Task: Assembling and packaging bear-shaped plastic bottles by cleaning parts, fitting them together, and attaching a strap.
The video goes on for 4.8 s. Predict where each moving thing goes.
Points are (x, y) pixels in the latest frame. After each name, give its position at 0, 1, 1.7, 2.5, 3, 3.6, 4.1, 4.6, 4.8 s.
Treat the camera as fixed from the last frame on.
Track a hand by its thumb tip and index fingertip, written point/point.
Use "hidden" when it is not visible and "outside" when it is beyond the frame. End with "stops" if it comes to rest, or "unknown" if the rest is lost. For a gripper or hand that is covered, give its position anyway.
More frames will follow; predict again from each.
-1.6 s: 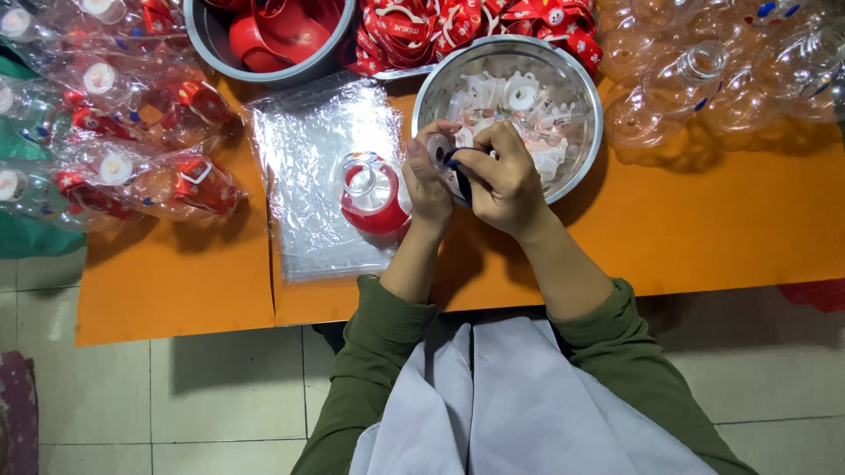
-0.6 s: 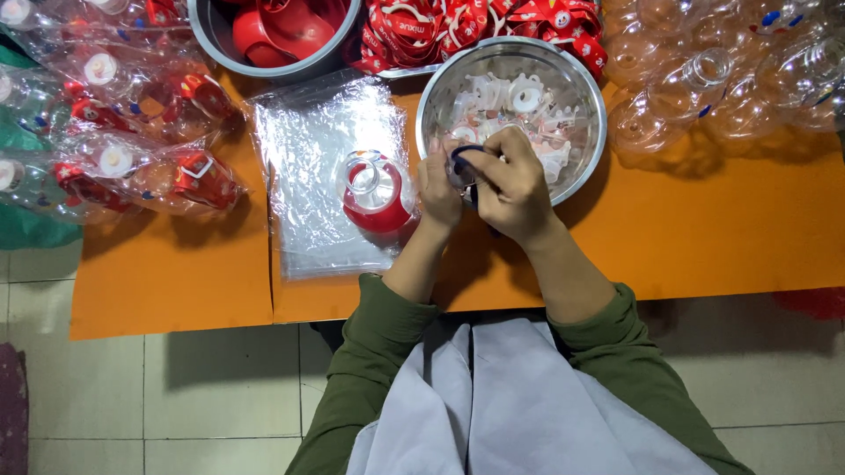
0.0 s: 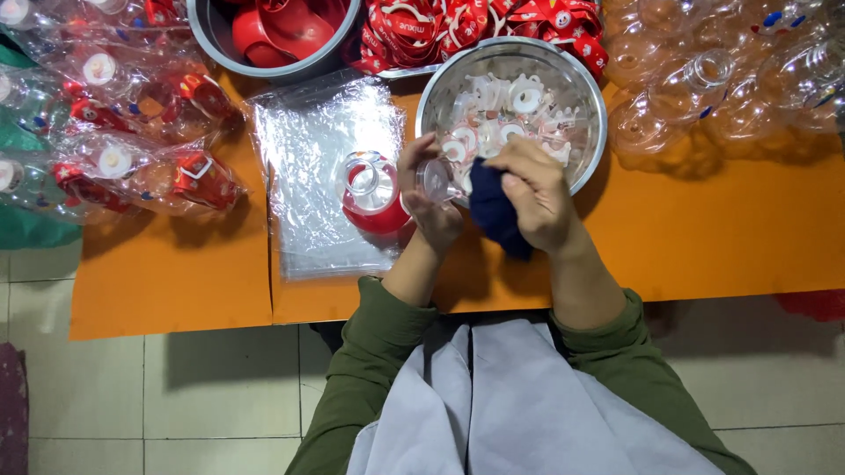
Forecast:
clear and white crown-shaped bottle cap: (437, 179) (426, 141) (454, 116) (489, 133) (485, 133) (468, 138) (468, 151) (478, 147) (476, 143)
dark blue cloth: (496, 208) (469, 263) stops
left hand: (401, 203)/(431, 141) (424, 148)/(413, 114) (441, 128)/(453, 108) (477, 159)/(485, 151) (481, 159)/(482, 158) (464, 145)/(464, 154) (465, 152)/(469, 157) (478, 156)/(478, 159) (473, 151)/(474, 149)
right hand: (505, 173)/(485, 170) (456, 198)/(445, 191) (496, 144)/(502, 136) (494, 142)/(497, 143) (491, 143)/(494, 144) (482, 146)/(468, 140) (488, 153)/(498, 107) (488, 148)/(496, 118) (483, 149)/(489, 114)

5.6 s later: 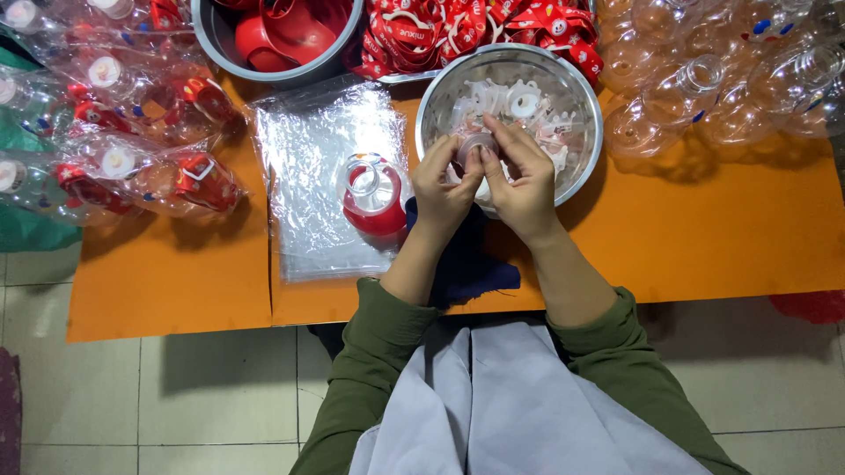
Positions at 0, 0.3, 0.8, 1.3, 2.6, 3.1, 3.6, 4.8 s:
clear and white crown-shaped bottle cap: (477, 148) (479, 145) (479, 139) (479, 139) (473, 150) (406, 185) (362, 174) (369, 176)
left hand: (479, 146)/(474, 151) (478, 147)/(475, 156) (474, 144)/(478, 123) (477, 146)/(477, 117) (457, 163)/(443, 129) (397, 191)/(346, 157) (400, 179)/(352, 160) (399, 177)/(351, 162)
right hand: (483, 146)/(484, 113) (487, 145)/(488, 111) (485, 147)/(490, 108) (490, 148)/(494, 112) (461, 182)/(485, 128) (385, 210)/(389, 146) (357, 193)/(339, 167) (365, 194)/(381, 160)

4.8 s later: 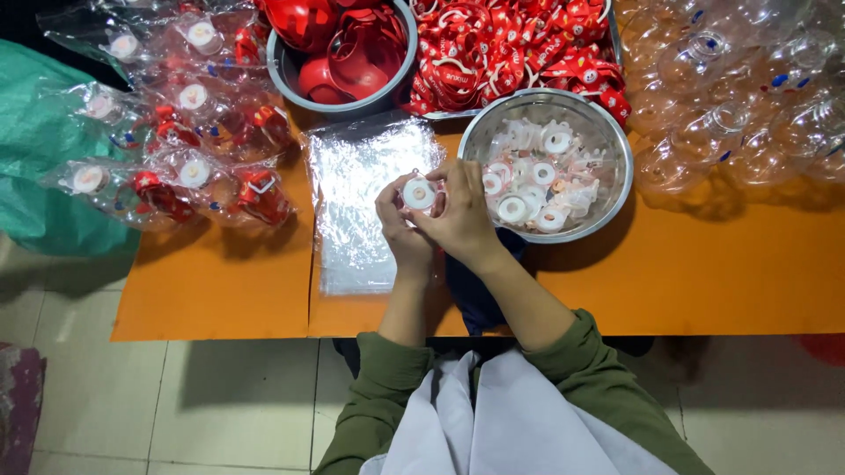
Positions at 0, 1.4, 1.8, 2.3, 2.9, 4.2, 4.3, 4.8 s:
left hand: (444, 198)/(402, 182) (429, 198)/(387, 186) (429, 194)/(389, 182) (421, 200)/(385, 187) (432, 202)/(391, 190) stops
right hand: (413, 211)/(431, 180) (396, 213)/(408, 183) (408, 209)/(406, 163) (403, 211)/(400, 188) (398, 216)/(413, 164) (405, 209)/(417, 184) (407, 213)/(420, 194) (401, 215)/(430, 163)

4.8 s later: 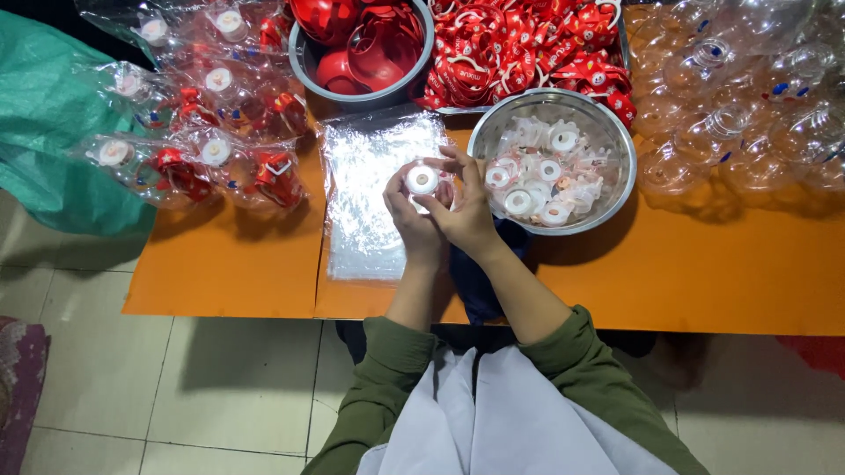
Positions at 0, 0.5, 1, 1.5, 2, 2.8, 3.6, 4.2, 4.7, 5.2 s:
red printed strap with pink ring: hidden hidden hidden hidden hidden (526, 47) (557, 198) (484, 241) (490, 238) (522, 245)
left hand: (447, 187)/(405, 174) (444, 187)/(401, 174) (457, 199)/(397, 162) (481, 222)/(467, 193) (539, 89)/(535, 76) (517, 94)/(501, 54) (557, 176)/(537, 113) (494, 214)/(486, 190) (495, 212)/(487, 198) (507, 243)/(496, 227)
right hand: (413, 197)/(443, 148) (411, 197)/(438, 150) (415, 207)/(443, 142) (471, 188)/(474, 155) (567, 99)/(561, 75) (537, 57)/(524, 51) (620, 257)/(609, 238) (516, 222)/(507, 195) (522, 229)/(524, 217) (565, 218)/(552, 205)

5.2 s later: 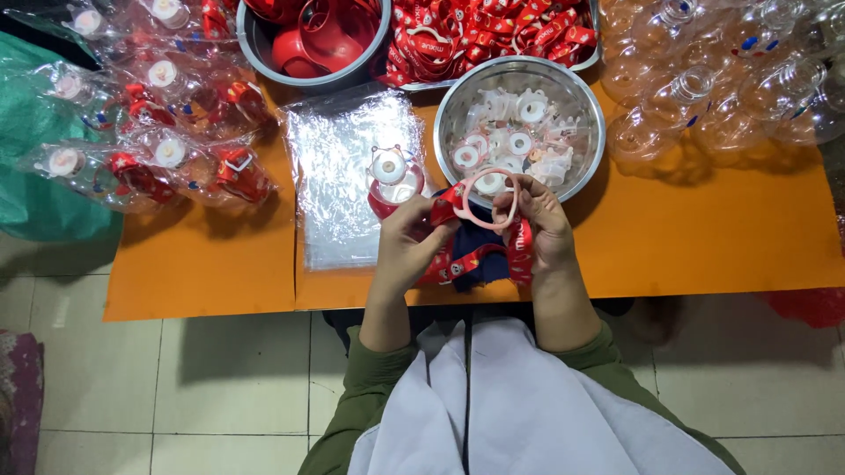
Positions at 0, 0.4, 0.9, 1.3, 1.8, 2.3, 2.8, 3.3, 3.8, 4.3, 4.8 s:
red printed strap with pink ring: (481, 224) (490, 226) (472, 224) (469, 226) (445, 206) (349, 190) (380, 207) (402, 205) (410, 216) (390, 242) (457, 248)
left hand: (463, 224)/(451, 209) (453, 226)/(429, 233) (462, 238)/(420, 175) (424, 231)/(429, 168) (427, 186)/(450, 168) (236, 158)/(252, 111) (217, 206)/(230, 166) (240, 213)/(258, 174) (237, 221)/(254, 185) (296, 192)/(288, 171) (440, 217)/(433, 182)
right hand: (523, 193)/(511, 181) (553, 203)/(534, 178) (516, 207)/(504, 190) (497, 223)/(498, 199) (454, 231)/(458, 204) (483, 265)/(483, 251) (545, 210)/(550, 198) (607, 173)/(576, 171) (564, 202)/(567, 194) (499, 289)/(478, 263) (468, 221)/(459, 214)

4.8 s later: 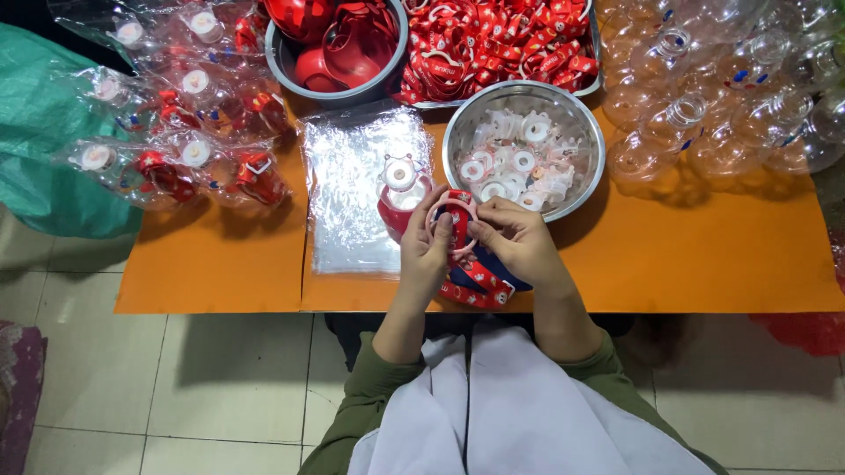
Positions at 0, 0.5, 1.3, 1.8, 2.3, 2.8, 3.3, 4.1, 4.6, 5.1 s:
red printed strap with pink ring: (461, 248) (470, 218) (463, 216) (450, 234) (463, 250) (480, 207) (467, 202) (465, 213) (458, 225) (460, 225)
left hand: (445, 217)/(440, 185) (475, 237)/(491, 227) (455, 210)/(477, 217) (395, 202)/(449, 178) (464, 222)/(488, 229) (482, 249)/(501, 247) (471, 238)/(494, 222) (457, 221)/(476, 206) (441, 212)/(467, 199) (458, 221)/(476, 213)
right hand: (472, 222)/(464, 216) (494, 158)/(490, 175) (495, 135)/(493, 133) (454, 217)/(452, 210) (475, 220)/(475, 187) (483, 152)/(494, 134) (469, 114)/(470, 103) (464, 151)/(478, 139) (468, 200)/(468, 208) (467, 216)/(467, 213)

